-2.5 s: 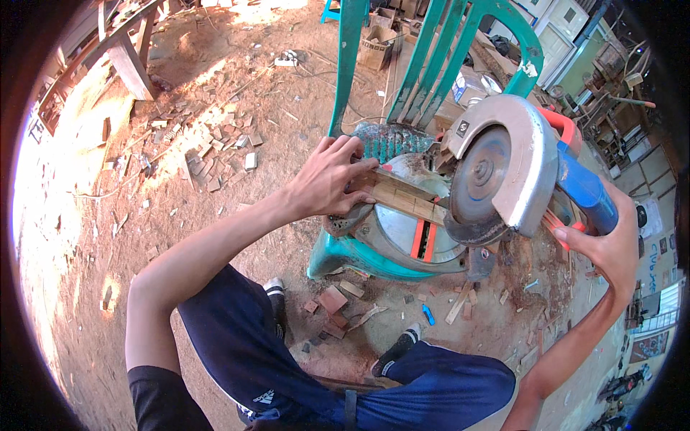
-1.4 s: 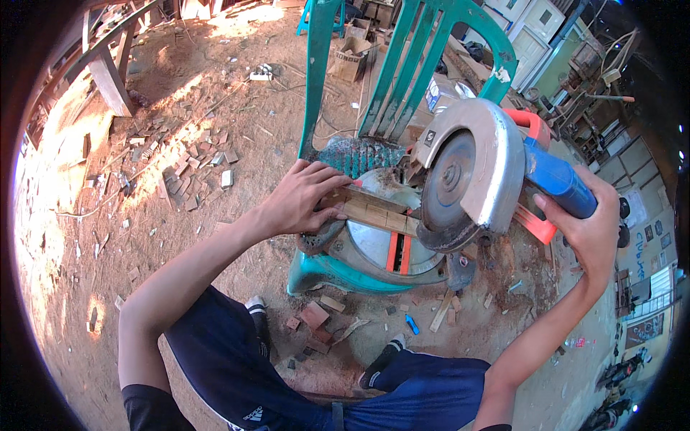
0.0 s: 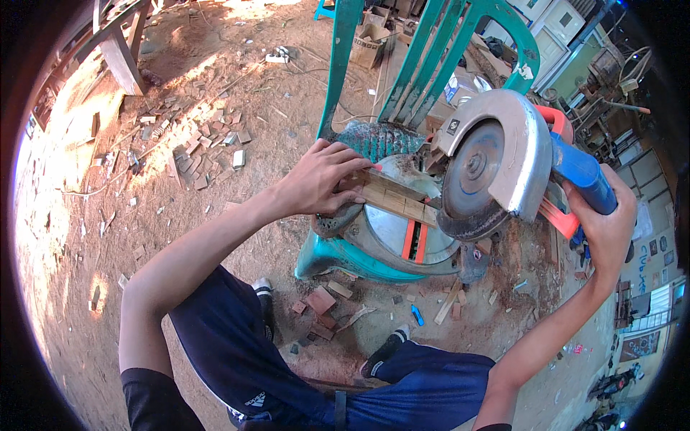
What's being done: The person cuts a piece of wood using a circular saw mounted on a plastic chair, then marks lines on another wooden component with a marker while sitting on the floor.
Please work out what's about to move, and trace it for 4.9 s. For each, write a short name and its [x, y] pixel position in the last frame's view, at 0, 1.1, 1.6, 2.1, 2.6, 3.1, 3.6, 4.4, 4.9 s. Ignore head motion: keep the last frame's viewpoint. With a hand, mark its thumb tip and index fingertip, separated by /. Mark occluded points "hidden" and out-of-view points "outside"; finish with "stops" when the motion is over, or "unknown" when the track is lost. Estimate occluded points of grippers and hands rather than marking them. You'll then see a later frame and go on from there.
miter saw with silver guard and blue handle: [501, 164] [501, 163] [501, 164] [504, 166] [502, 182] [491, 202] [487, 205] [483, 206] [482, 209]
right hand: [571, 184]/[585, 180] [573, 184]/[584, 175] [572, 184]/[583, 177] [567, 193]/[576, 170] [556, 231]/[572, 202] [524, 274]/[546, 243] [522, 290]/[539, 255] stops

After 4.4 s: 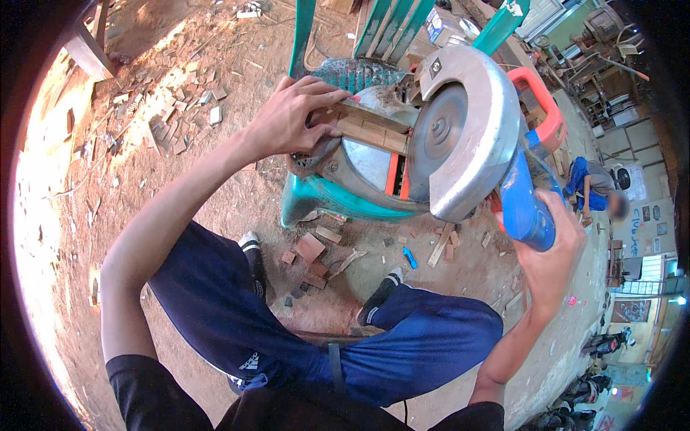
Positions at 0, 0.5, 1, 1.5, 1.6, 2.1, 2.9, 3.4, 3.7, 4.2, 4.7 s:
miter saw with silver guard and blue handle: [472, 136] [471, 138] [469, 140] [468, 142] [468, 142] [468, 142] [466, 145] [465, 141] [481, 132] [496, 89] [469, 48]
marked wooden strip: [367, 131] [367, 131] [366, 131] [366, 132] [366, 132] [367, 131] [367, 131] [365, 129] [366, 129] [368, 133] [350, 131]
left hand: [328, 132]/[348, 92] [331, 133]/[348, 94] [334, 134]/[349, 94] [332, 133]/[349, 94] [332, 132]/[348, 94] [328, 133]/[347, 94] [327, 129]/[349, 93] [329, 130]/[348, 94] [327, 129]/[347, 94] [324, 131]/[341, 94] [300, 134]/[312, 95]
right hand: [519, 228]/[538, 191] [514, 228]/[536, 196] [513, 228]/[530, 199] [509, 229]/[530, 200] [508, 229]/[529, 200] [508, 229]/[528, 201] [507, 236]/[523, 210] [503, 234]/[523, 206] [507, 215]/[544, 172] [551, 111]/[579, 84] [532, 47]/[555, 17]

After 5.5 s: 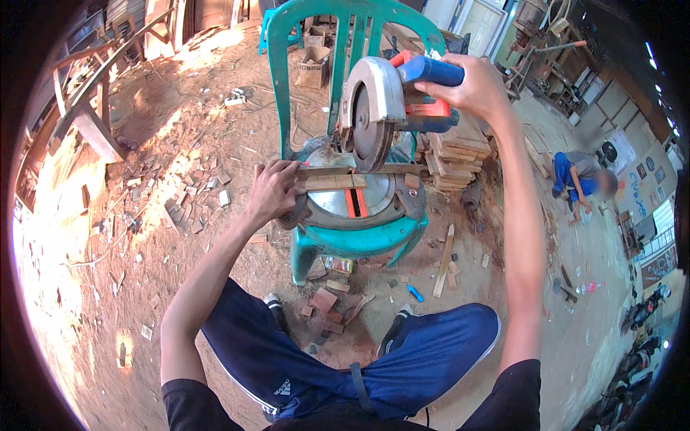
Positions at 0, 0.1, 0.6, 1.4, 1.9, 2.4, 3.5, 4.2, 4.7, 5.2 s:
miter saw with silver guard and blue handle: [377, 108] [375, 108] [376, 107] [376, 108] [384, 107] [381, 108] [383, 153] stops
right hand: [419, 89]/[439, 69] [416, 92]/[436, 72] [414, 90]/[436, 66] [412, 90]/[438, 77] [421, 91]/[443, 77] [429, 98]/[450, 86] [428, 202]/[436, 166] [436, 202]/[441, 164] [436, 201]/[442, 163] [442, 199]/[445, 165]

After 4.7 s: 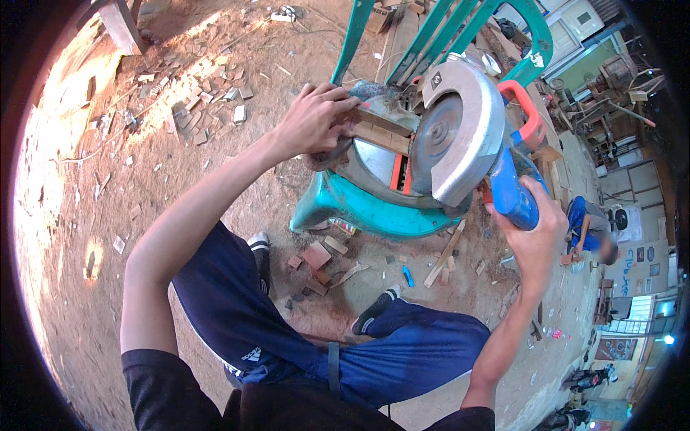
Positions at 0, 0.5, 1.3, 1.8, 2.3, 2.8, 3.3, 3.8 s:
right hand: [495, 214]/[520, 180] [500, 214]/[521, 183] [495, 216]/[514, 190] [496, 216]/[510, 192] stops

